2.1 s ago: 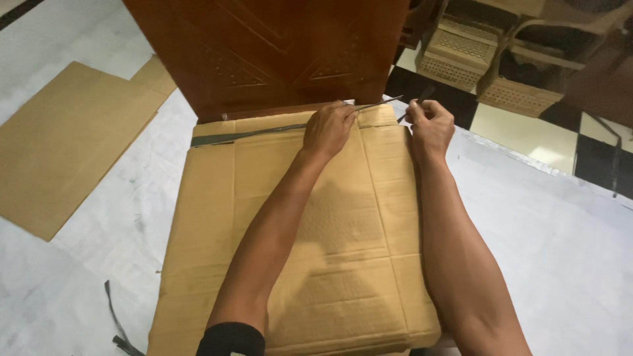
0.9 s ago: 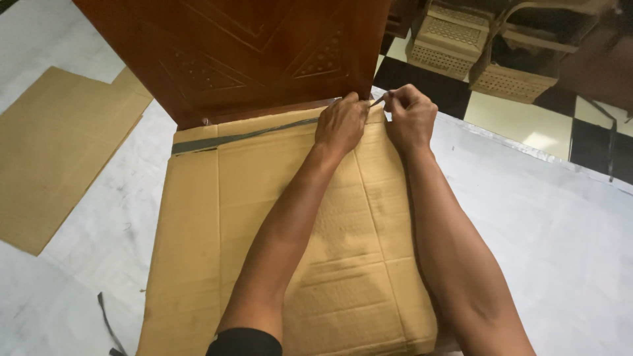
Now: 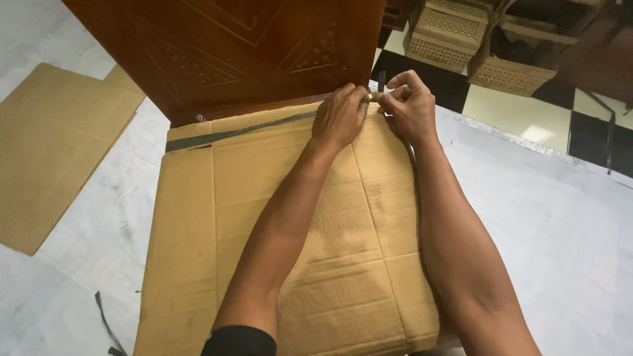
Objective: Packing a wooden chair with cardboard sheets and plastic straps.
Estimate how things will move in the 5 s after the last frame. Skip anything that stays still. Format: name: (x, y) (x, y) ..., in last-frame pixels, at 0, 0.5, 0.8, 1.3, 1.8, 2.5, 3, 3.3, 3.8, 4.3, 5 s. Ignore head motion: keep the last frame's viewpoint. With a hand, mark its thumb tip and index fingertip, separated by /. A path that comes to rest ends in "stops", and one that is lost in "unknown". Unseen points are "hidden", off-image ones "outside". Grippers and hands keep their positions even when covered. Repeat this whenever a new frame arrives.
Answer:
left hand: (363, 107)/(364, 102) (360, 104)/(360, 101) (362, 106)/(359, 101) (363, 109)/(358, 107) (366, 96)/(360, 99) (355, 105)/(356, 90) (365, 114)/(371, 104) (364, 113)/(365, 109) (362, 111)/(359, 109) (366, 109)/(365, 109) (367, 108)/(363, 104)
right hand: (375, 96)/(385, 90) (371, 111)/(371, 104) (368, 110)/(370, 111) (370, 100)/(373, 106) (367, 112)/(369, 101) (367, 105)/(367, 107) (371, 95)/(372, 109) (379, 106)/(379, 96) (386, 107)/(398, 100) (376, 113)/(384, 107) (385, 101)/(388, 97)

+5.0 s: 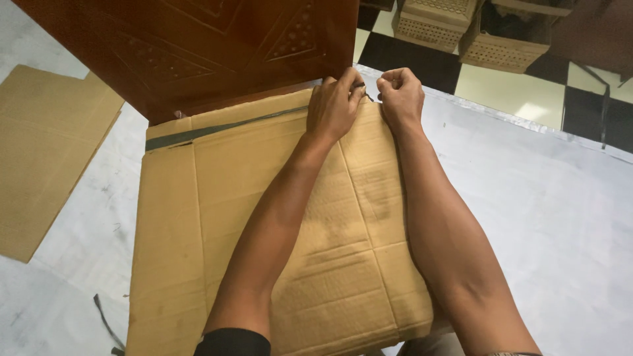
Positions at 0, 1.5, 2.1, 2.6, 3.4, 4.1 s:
dark plastic strap: (251, 120) (259, 108) (259, 108) (259, 108) hidden hidden
left hand: (362, 93)/(358, 87) (339, 336)/(338, 287) outside/(299, 336) outside outside outside
right hand: (381, 84)/(384, 79) (365, 88)/(365, 95) outside outside outside outside

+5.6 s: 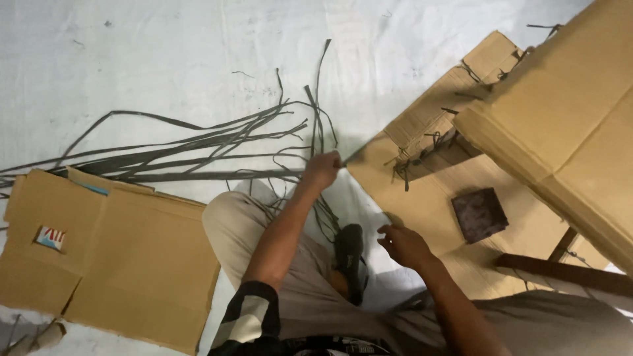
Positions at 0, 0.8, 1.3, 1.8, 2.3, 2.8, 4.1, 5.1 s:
dark plastic strap: (252, 174) (266, 198) (264, 196) (281, 203) (307, 211) (327, 209) (431, 239) (513, 329)
left hand: (334, 167)/(339, 166) (359, 200)/(364, 196) (355, 200)/(364, 193) (370, 210)/(375, 204) (384, 213)/(386, 208) (380, 211)/(385, 205) (445, 91)/(451, 86) (480, 225)/(488, 240)
right hand: (383, 242)/(381, 234) (381, 238)/(379, 222) (380, 230)/(379, 214) (404, 203)/(400, 202) (408, 203)/(401, 215) (460, 204)/(451, 204) (476, 190)/(481, 182) (567, 276)/(555, 270)

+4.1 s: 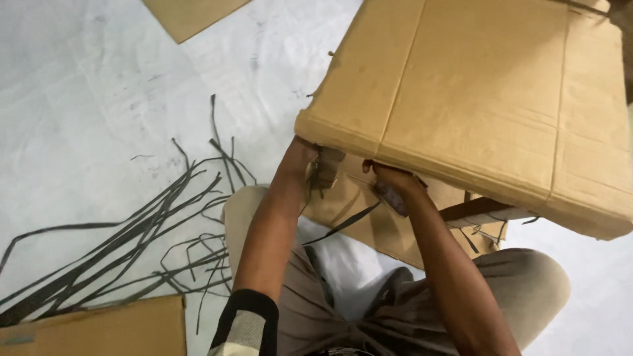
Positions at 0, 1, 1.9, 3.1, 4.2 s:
dark plastic strap: (351, 220) (438, 265) (392, 186) (374, 178) (363, 188)
left hand: (308, 95)/(313, 89) (367, 190)/(384, 200) (424, 190)/(422, 202) (427, 177)/(427, 190) (395, 195)/(389, 196)
right hand: (363, 164)/(371, 156) (453, 202)/(449, 202) (459, 227)/(450, 227) (496, 219)/(490, 220) (623, 223)/(603, 219)

